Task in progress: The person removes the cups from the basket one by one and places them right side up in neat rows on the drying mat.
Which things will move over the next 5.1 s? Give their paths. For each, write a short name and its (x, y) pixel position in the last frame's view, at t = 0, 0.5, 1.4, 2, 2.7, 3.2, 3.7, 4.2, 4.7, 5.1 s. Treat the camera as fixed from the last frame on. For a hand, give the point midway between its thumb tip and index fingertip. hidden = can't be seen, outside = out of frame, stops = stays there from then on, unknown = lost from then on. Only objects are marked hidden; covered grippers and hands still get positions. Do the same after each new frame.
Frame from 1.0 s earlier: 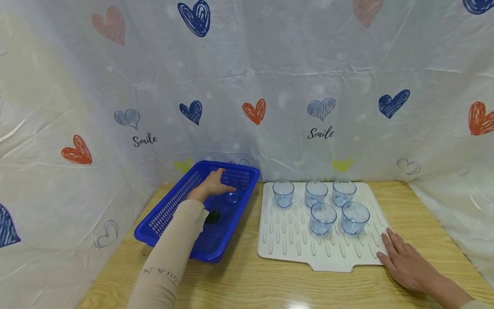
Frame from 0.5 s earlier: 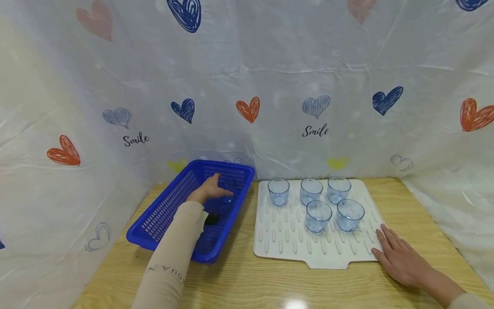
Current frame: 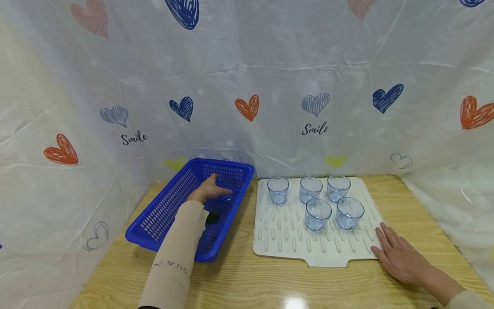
clear blue-tinted glass cup: (225, 190) (225, 189) (223, 185) (223, 181) (225, 179) (227, 180) (229, 181) (229, 182) (230, 182) (235, 183)
left hand: (210, 182) (211, 182) (209, 177) (210, 173) (214, 172) (215, 173) (217, 174) (217, 174) (218, 175) (224, 176)

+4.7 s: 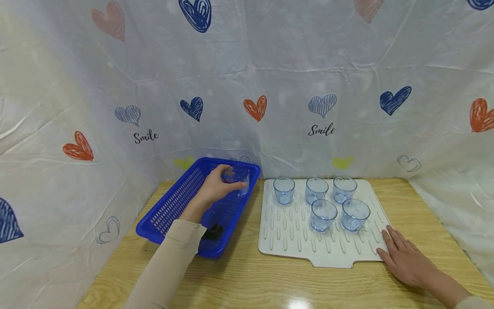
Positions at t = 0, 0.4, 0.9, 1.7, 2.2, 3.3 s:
clear blue-tinted glass cup: (237, 181) (242, 182) (253, 185) (271, 187) (278, 196) (285, 213)
left hand: (225, 174) (231, 175) (241, 179) (257, 181) (264, 190) (271, 205)

